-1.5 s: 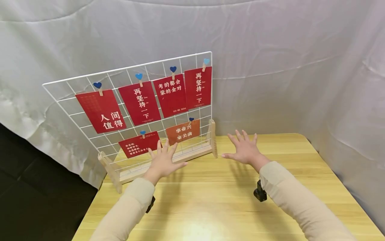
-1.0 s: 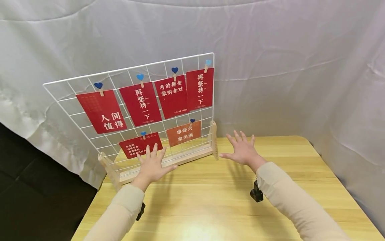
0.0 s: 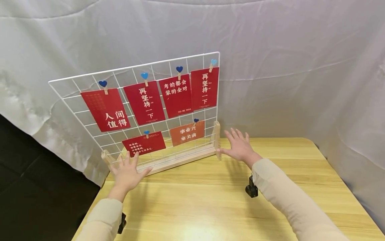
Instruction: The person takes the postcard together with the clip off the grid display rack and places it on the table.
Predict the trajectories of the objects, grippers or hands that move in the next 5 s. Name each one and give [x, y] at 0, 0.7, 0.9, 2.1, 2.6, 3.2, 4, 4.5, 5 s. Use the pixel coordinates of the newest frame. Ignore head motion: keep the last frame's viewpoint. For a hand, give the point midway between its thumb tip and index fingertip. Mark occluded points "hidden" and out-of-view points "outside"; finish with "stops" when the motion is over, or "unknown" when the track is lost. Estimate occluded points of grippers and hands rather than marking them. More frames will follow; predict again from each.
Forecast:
left hand: [145, 160] [126, 155] [122, 154] [116, 150] stops

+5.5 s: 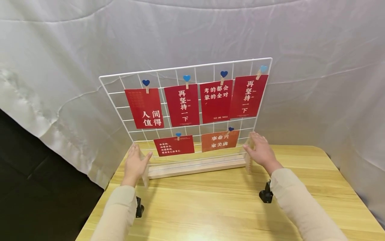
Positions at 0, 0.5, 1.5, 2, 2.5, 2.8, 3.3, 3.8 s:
white wire grid display rack with wooden base: [188, 121] [189, 121] [192, 120] [195, 119] stops

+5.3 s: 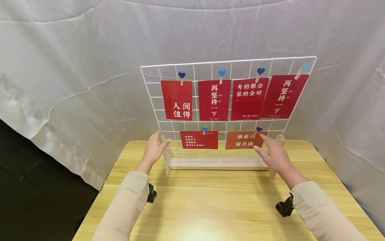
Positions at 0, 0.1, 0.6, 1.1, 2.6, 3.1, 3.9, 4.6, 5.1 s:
left hand: [166, 134] [166, 133] [165, 130] [165, 128] [167, 116] [168, 114] [167, 109] [166, 105] [165, 105]
right hand: [258, 141] [255, 140] [242, 136] [226, 127] [200, 90] [193, 80] [182, 73] [182, 71] [181, 74]

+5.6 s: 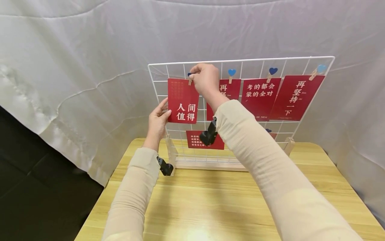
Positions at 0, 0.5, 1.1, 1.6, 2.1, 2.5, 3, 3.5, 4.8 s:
red postcard reading 人间值得: [183, 101] [182, 102] [182, 107] [182, 114] [184, 121] [185, 128] [184, 139] [183, 151] [180, 179]
wooden clip with dark blue heart: [190, 78] [191, 74] [200, 77] [208, 90] [221, 107] [234, 118] [246, 133] [261, 152] [285, 189]
left hand: [170, 104] [170, 104] [169, 110] [169, 116] [172, 124] [174, 131] [172, 142] [172, 154] [170, 181]
right hand: [191, 73] [194, 70] [204, 74] [211, 86] [223, 103] [237, 113] [248, 129] [262, 149] [287, 185]

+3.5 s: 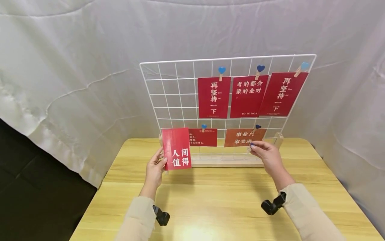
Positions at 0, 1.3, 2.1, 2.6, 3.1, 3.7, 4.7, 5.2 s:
red postcard reading 人间值得: [177, 149] [175, 176] [173, 185] [174, 188] [174, 189] [174, 188] [174, 192] [174, 192]
wooden clip with dark blue heart: [251, 147] [276, 182] [278, 193] stops
left hand: [166, 152] [164, 179] [161, 189] [162, 191] [162, 192] [161, 193] [159, 189] [167, 175]
right hand: [252, 145] [277, 179] [278, 190] [279, 193] [279, 191] [279, 189] [281, 182] [273, 171]

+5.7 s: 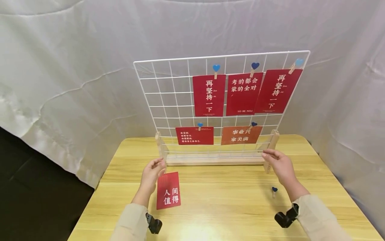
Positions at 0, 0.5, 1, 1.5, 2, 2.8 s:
left hand: [165, 160] [171, 145] [179, 131] [187, 121] [189, 116] [194, 108]
right hand: [263, 152] [256, 136] [252, 122] [249, 106] [236, 94] [227, 72]

